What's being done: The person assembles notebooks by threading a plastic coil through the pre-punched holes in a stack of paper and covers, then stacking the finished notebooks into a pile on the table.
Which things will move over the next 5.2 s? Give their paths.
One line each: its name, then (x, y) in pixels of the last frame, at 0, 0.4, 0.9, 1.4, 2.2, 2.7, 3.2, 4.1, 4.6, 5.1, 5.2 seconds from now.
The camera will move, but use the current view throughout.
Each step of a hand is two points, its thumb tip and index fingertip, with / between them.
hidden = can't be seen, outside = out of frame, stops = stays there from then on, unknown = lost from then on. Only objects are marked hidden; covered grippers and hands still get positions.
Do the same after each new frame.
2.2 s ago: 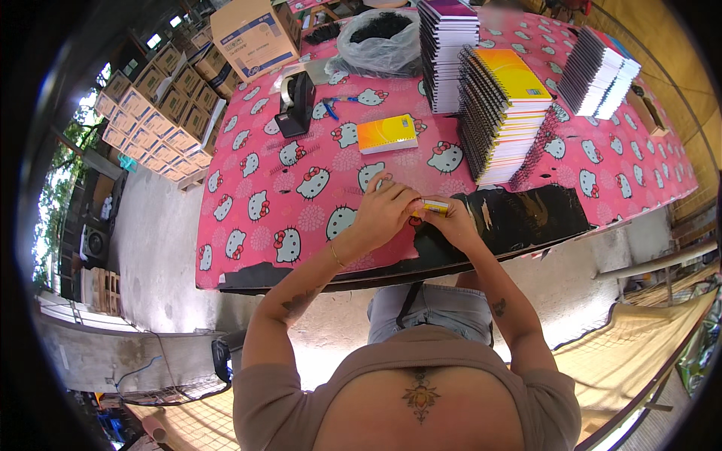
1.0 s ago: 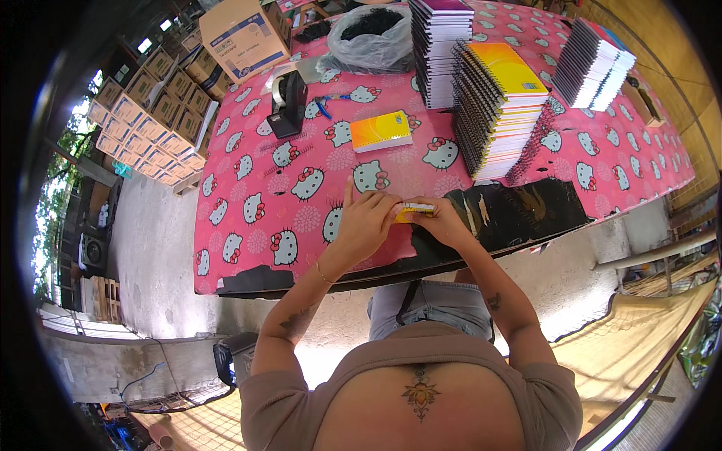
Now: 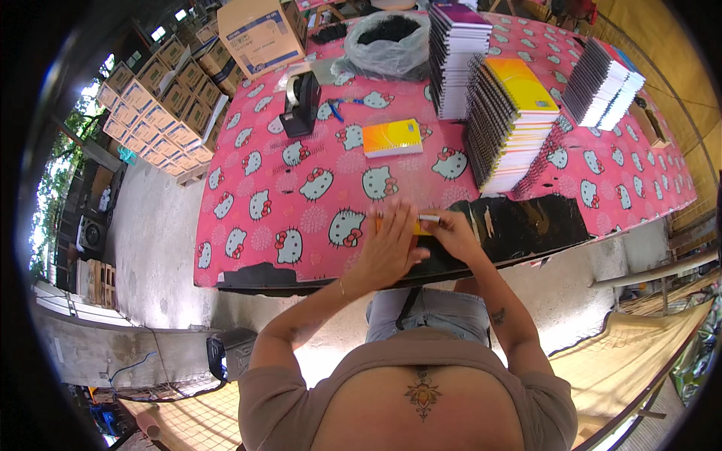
small yellow-orange notebook: (411, 224) (403, 212) (403, 210) (419, 221) (468, 183) (519, 68) (519, 88) stops
black plastic coil: (381, 213) (373, 191) (403, 195) (417, 208) (459, 193) (530, 59) (538, 85) stops
left hand: (427, 250)/(412, 209) (433, 235)/(413, 188) (438, 255)/(429, 211) (423, 217)/(424, 207) (457, 199)/(461, 174) (520, 49)/(519, 40) (515, 61)/(510, 57) (444, 120)/(439, 104) (386, 155)/(389, 146) stops
right hand: (421, 224)/(416, 217) (421, 218)/(415, 212) (423, 218)/(418, 209) (434, 219)/(430, 207) (463, 209)/(478, 172) (541, 72)/(538, 58) (542, 70)/(528, 71) (590, 96)/(571, 84) (478, 215)/(471, 211) (445, 225)/(438, 222) (443, 227)/(437, 224)

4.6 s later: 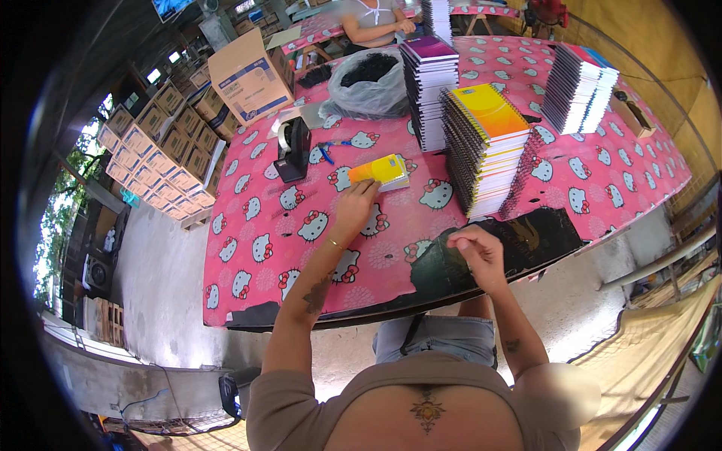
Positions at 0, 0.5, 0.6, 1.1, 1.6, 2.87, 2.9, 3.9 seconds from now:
small yellow-orange notebook: (377, 171) (374, 172) (375, 171) (373, 170) (369, 170) (420, 250) (419, 250) (415, 245)
black plastic coil: (274, 224) (274, 224) (274, 224) (274, 224) (274, 224) (274, 224) (274, 224) (354, 238)
left hand: (375, 193)/(376, 184) (373, 188)/(375, 182) (374, 190)/(375, 183) (374, 192)/(375, 184) (367, 183)/(369, 174) (398, 251)/(399, 233) (389, 242)/(390, 225) (374, 240)/(375, 235)
right hand: (462, 240)/(455, 237) (435, 253)/(428, 251) (434, 256)/(427, 254) (433, 262)/(428, 259) (433, 262)/(428, 258) (426, 256)/(423, 246) (426, 256)/(423, 246) (424, 250)/(419, 239)

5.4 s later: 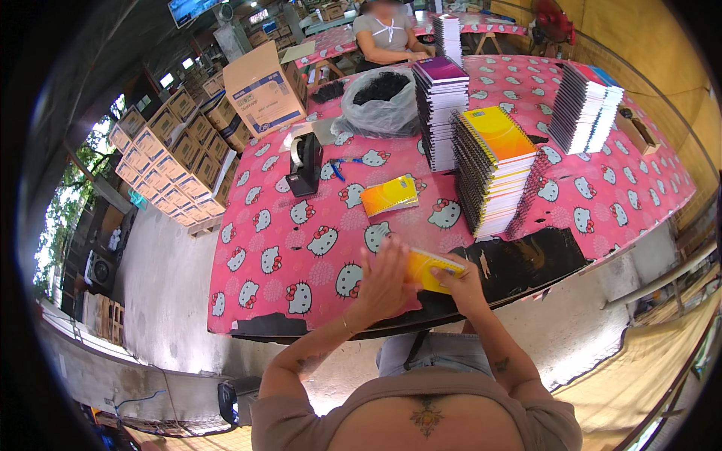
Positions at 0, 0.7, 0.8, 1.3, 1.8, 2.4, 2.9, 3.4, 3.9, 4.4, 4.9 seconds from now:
small yellow-orange notebook: (431, 269) (424, 272) (430, 263) (426, 263) (418, 269) (427, 276) (429, 272) (504, 131) (496, 129) stops
small yellow-orange notebook: (389, 195) (389, 195) (389, 195) (389, 195) (389, 195) (389, 195) (389, 195) (389, 195) (389, 195) (422, 236) (421, 261)
black plastic coil: (390, 245) (401, 244) (416, 242) (397, 250) (402, 260) (427, 263) (435, 264) (482, 136) (476, 132) stops
black plastic coil: (306, 211) (306, 211) (306, 211) (306, 211) (306, 211) (306, 211) (306, 211) (306, 211) (306, 211) (306, 211) (335, 230)
left hand: (419, 281)/(401, 243) (420, 270)/(399, 226) (429, 288)/(411, 244) (437, 285)/(418, 240) (445, 298)/(430, 255) (429, 271)/(430, 262) (423, 274)/(429, 261) (468, 136)/(479, 126) (430, 154)/(436, 144) (416, 243)/(426, 229) (316, 205)/(316, 198)
right hand: (432, 271)/(431, 260) (426, 273)/(422, 263) (431, 270)/(427, 260) (423, 272)/(419, 259) (425, 278)/(422, 270) (448, 271)/(445, 263) (447, 265)/(451, 259) (515, 235)/(523, 218) (493, 266)/(494, 256) (463, 259)/(469, 245) (436, 262)/(439, 251)

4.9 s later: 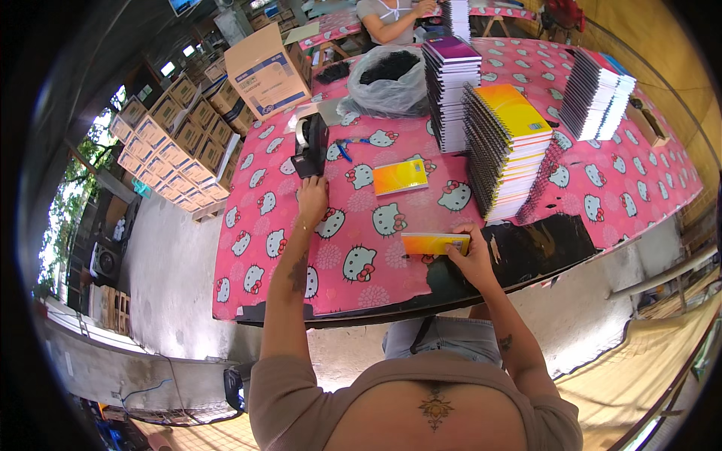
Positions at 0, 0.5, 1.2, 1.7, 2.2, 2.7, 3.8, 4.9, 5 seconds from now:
small yellow-orange notebook: (435, 244) (437, 244) (439, 245) (443, 250) (443, 253) (438, 258) (420, 257) (432, 256) (438, 261)
black plastic coil: (350, 211) (389, 237) (398, 231) (408, 224) (417, 220) (385, 227) (400, 241) (413, 250) (418, 252)
left hand: (327, 186)/(328, 178) (397, 241)/(398, 234) (409, 237)/(408, 224) (431, 256)/(414, 217) (439, 269)/(422, 226) (440, 264)/(423, 220) (460, 291)/(445, 243) (443, 262)/(444, 251) (443, 262)/(444, 252)
right hand: (449, 245)/(453, 234) (450, 248)/(447, 239) (451, 246)/(449, 239) (457, 248)/(456, 239) (454, 250)/(453, 244) (448, 254)/(446, 246) (443, 260)/(451, 222) (450, 264)/(450, 250) (457, 261)/(455, 255)

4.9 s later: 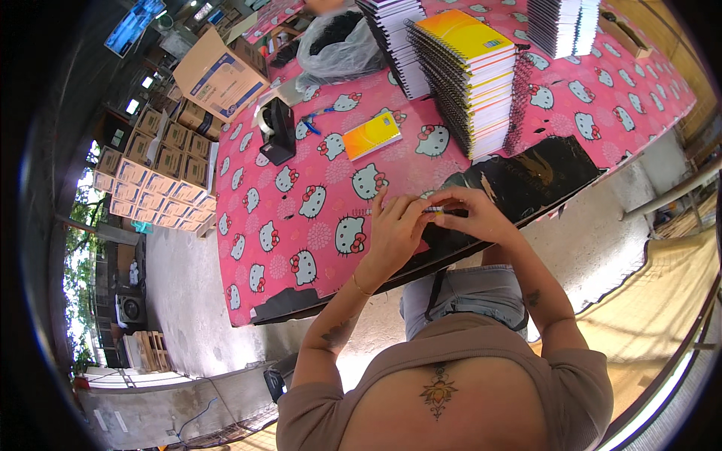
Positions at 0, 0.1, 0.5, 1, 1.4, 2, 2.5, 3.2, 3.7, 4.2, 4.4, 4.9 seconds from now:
small yellow-orange notebook: (415, 212) (423, 215) (425, 218) (436, 169) (455, 2) (460, 30) stops
black plastic coil: (393, 211) (398, 211) (425, 213) (423, 153) outside (474, 17) stops
bunch of black plastic coils: hidden hidden hidden hidden hidden hidden hidden hidden hidden (278, 69) (274, 65) (241, 61)
left hand: (429, 215)/(426, 203) (428, 215)/(427, 204) (425, 223)/(423, 206) (436, 187)/(429, 161) (406, 185)/(404, 164) (334, 210)/(329, 194) (285, 91)/(285, 85) (276, 76)/(272, 79) (280, 76)/(280, 70) (279, 79)/(276, 80) (276, 73)/(271, 72) (250, 56)/(248, 57)
right hand: (437, 216)/(433, 201) (443, 211)/(440, 204) (442, 219)/(438, 212) (444, 191)/(452, 152) (482, 9)/outside (413, 131)/(397, 95) (318, 287)/(306, 280) (288, 293)/(286, 284) (286, 291)/(278, 281) (281, 288)/(272, 278) (279, 288)/(270, 278) (293, 302)/(280, 291)

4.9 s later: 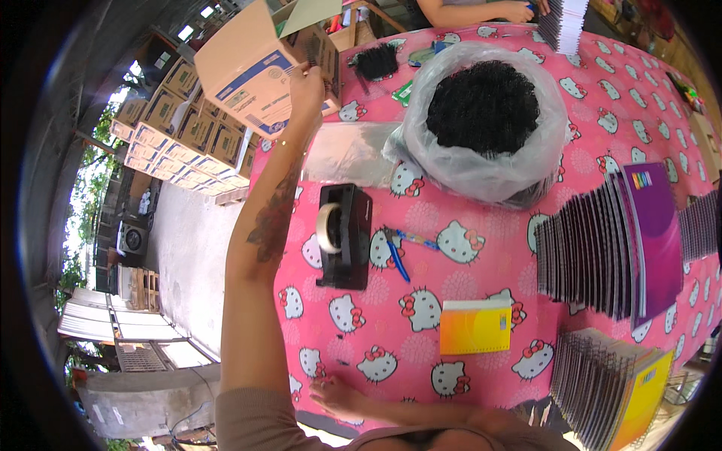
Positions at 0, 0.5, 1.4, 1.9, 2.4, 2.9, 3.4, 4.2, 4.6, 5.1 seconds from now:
small yellow-orange notebook: (475, 329) (475, 329) (468, 352) (461, 407) (460, 419) (461, 417) (458, 422) (457, 426) (445, 426) (446, 423)
bunch of black plastic coils: (310, 74) (328, 325) (370, 388) (379, 403) stops
left hand: (328, 68)/(323, 63) (335, 321)/(336, 298) (392, 391)/(381, 385) (424, 405)/(426, 397) (385, 394)/(383, 388) (417, 430)/(418, 424) (424, 432)/(425, 425) (449, 434)/(431, 415) (453, 431)/(444, 415) (457, 443)/(453, 428)
right hand: (324, 407)/(312, 392) (322, 388)/(312, 379) (489, 365)/(479, 355) (465, 414)/(464, 404) (466, 425)/(464, 415) (469, 423)/(464, 413) (466, 428)/(461, 418) (461, 430)/(454, 420) (456, 431)/(449, 424) (455, 429)/(448, 422)

